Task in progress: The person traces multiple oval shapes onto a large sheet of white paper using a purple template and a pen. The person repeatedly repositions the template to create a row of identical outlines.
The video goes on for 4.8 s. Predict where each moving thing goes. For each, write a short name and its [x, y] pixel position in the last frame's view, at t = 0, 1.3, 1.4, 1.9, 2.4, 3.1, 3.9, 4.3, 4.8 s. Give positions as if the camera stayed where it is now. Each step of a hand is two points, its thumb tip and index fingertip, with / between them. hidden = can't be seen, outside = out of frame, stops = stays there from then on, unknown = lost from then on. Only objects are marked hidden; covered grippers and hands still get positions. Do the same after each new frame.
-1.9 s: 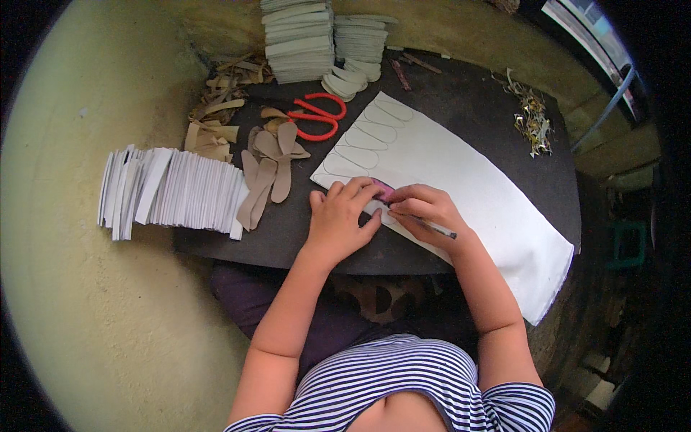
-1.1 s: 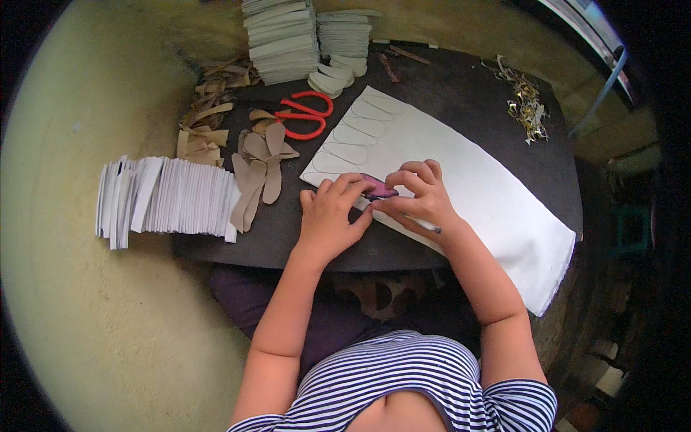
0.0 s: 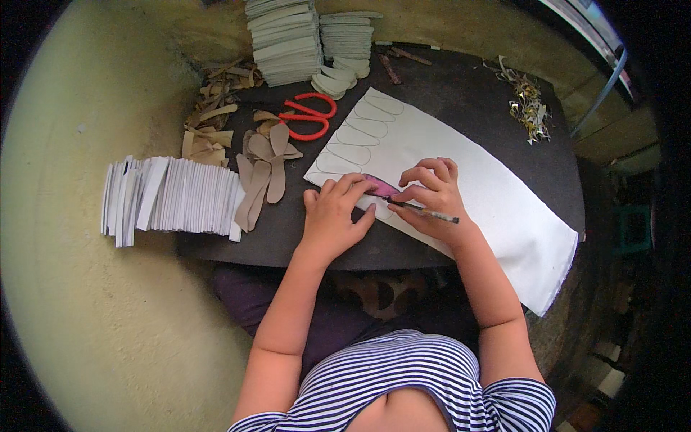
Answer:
black and clear pen: [421, 210] [454, 177] [444, 187] [407, 179] [417, 178] stops
purple teardrop template: [378, 187] [380, 188] [381, 188] [382, 179] [386, 176] stops
left hand: [373, 212]/[371, 187] [378, 193]/[372, 192] [349, 186]/[348, 179] [343, 199]/[338, 182] [385, 223]/[377, 187] stops
right hand: [396, 207]/[401, 200] [443, 155]/[422, 166] [414, 174]/[410, 171] [397, 188]/[376, 174] [409, 189]/[387, 172] [406, 188]/[384, 172] [406, 189]/[382, 169] stops

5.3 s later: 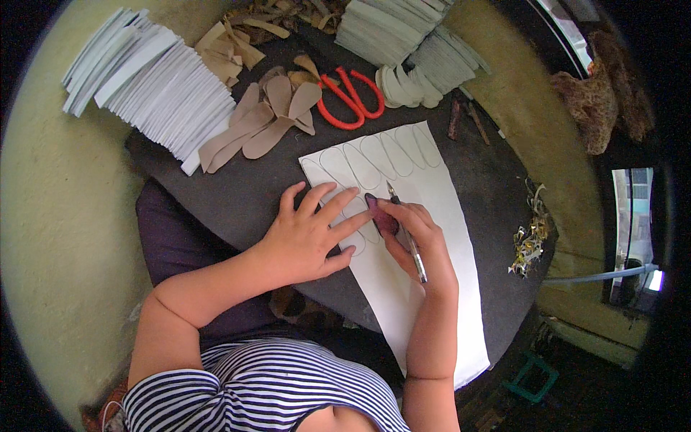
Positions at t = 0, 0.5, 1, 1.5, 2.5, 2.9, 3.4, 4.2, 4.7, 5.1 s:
black and clear pen: [407, 232] [407, 226] [432, 196] [399, 181] [395, 197] [397, 196] [400, 186] [396, 181] [406, 174] [409, 177]
left hand: [349, 251]/[364, 215] [362, 247]/[370, 212] [360, 239]/[376, 208] [363, 242]/[377, 207] [365, 243]/[378, 207] stops
right hand: [387, 236]/[382, 202] [387, 226]/[385, 196] [402, 196]/[397, 180] [382, 199]/[384, 190] [379, 206]/[378, 195] [383, 205]/[379, 196] [381, 195]/[382, 192] [379, 192]/[384, 190] [385, 186]/[387, 181] [389, 186]/[389, 183]

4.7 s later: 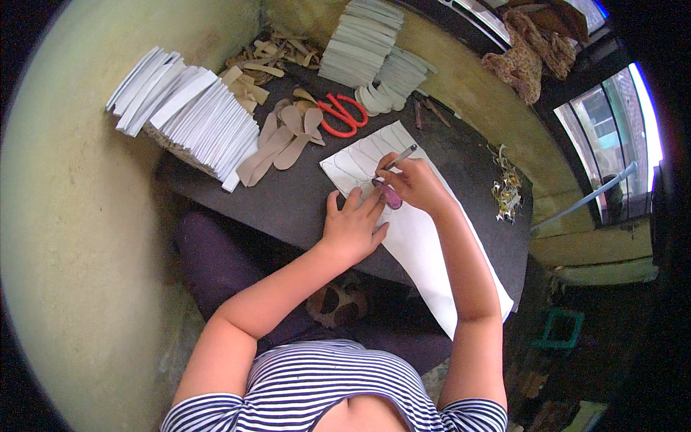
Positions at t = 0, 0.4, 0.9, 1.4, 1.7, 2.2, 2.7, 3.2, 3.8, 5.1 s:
black and clear pen: [395, 162] [398, 164] [397, 165] [403, 170] [419, 189] [422, 202] [414, 212] [421, 207] [427, 198] [419, 218]
left hand: [384, 227]/[382, 195] [382, 226]/[380, 196] [379, 227]/[378, 195] [379, 228]/[377, 195] [379, 229]/[376, 195] [379, 229]/[376, 195] [381, 229]/[377, 194] [381, 227]/[376, 195] [379, 227]/[375, 195] [360, 201]/[377, 191]
right hand: [383, 174]/[383, 171] [385, 175]/[384, 173] [385, 178]/[386, 172] [390, 183]/[392, 177] [404, 194]/[405, 193] [407, 203]/[408, 202] [401, 212]/[407, 207] [401, 210]/[405, 205] [407, 201]/[409, 200] [396, 217]/[401, 210]

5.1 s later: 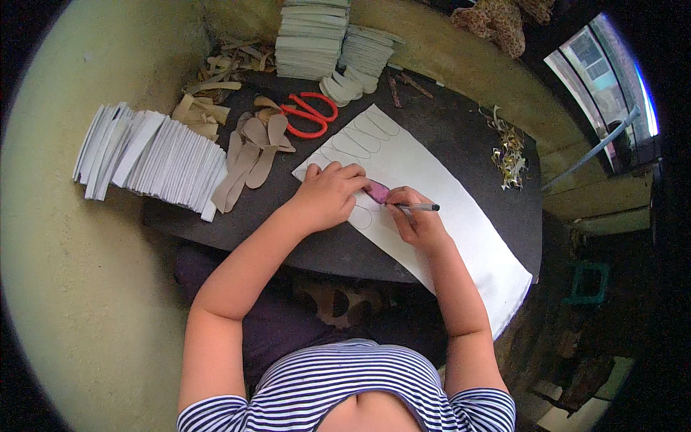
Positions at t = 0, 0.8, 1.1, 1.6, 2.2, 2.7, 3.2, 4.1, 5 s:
black and clear pen: [412, 206] [403, 209] [401, 212] [397, 214] [449, 188] [440, 185] [409, 179] [401, 175] [399, 187]
purple teardrop template: [375, 190] [373, 188] [372, 187] [370, 185] [377, 190] [378, 174] [385, 179] [378, 176] [376, 180]
left hand: [347, 200]/[364, 185] [348, 201]/[366, 186] [350, 201]/[367, 187] [351, 200]/[371, 172] [350, 200]/[370, 176] [349, 200]/[370, 180] [359, 206]/[378, 182] [340, 194]/[354, 172] [349, 205]/[363, 181]
right hand: [388, 209]/[391, 202] [381, 208]/[383, 200] [379, 209]/[379, 198] [377, 209]/[373, 197] [424, 183]/[423, 179] [415, 176]/[416, 167] [393, 178]/[397, 164] [391, 189]/[381, 162] [394, 198]/[383, 177]

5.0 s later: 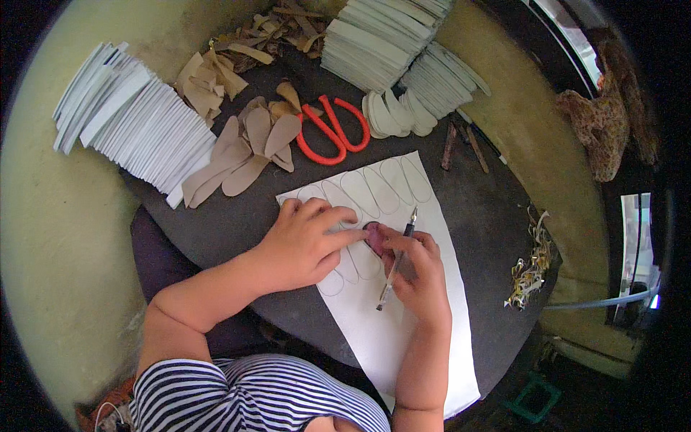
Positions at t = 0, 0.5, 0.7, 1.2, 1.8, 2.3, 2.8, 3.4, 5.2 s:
black and clear pen: [397, 259] [400, 262] [399, 261] [397, 261] [398, 259] [396, 250] [454, 245] [422, 209] [403, 207]
purple teardrop template: [377, 240] [377, 242] [378, 242] [375, 241] [375, 241] [374, 235] [382, 230] [389, 225] [390, 226]
left hand: [332, 254]/[361, 235] [331, 256]/[362, 238] [330, 256]/[361, 238] [330, 256]/[360, 237] [332, 269]/[363, 249] [347, 275]/[372, 248] [370, 278]/[377, 244] [381, 275]/[387, 234] [384, 277]/[390, 237]
right hand: [387, 267]/[385, 241] [387, 270]/[388, 245] [388, 274]/[389, 246] [387, 272]/[387, 246] [388, 273]/[388, 242] [388, 257]/[385, 233] [439, 225]/[429, 209] [382, 217]/[391, 211] [377, 224]/[382, 219]

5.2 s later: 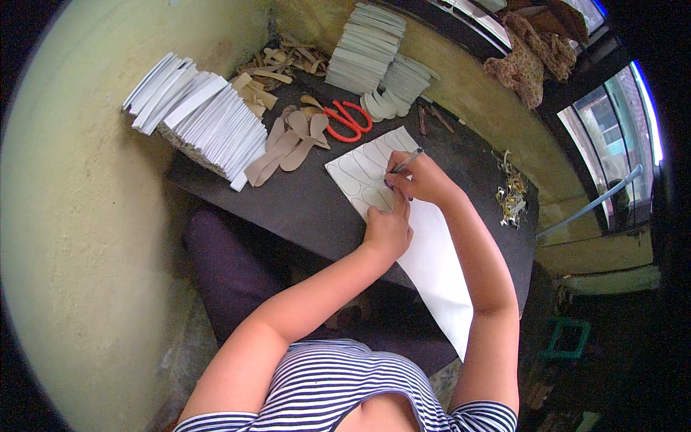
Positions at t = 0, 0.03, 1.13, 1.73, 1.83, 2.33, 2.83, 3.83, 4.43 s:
black and clear pen: [405, 163] [405, 163] [406, 159] [405, 157] [407, 156] [408, 155] [408, 154] [412, 154] [421, 167]
right hand: [390, 180]/[393, 176] [391, 179]/[393, 176] [391, 177]/[393, 173] [390, 174]/[393, 170] [390, 172]/[394, 168] [391, 172]/[395, 168] [391, 169]/[395, 168] [395, 167]/[400, 163] [403, 176]/[406, 173]

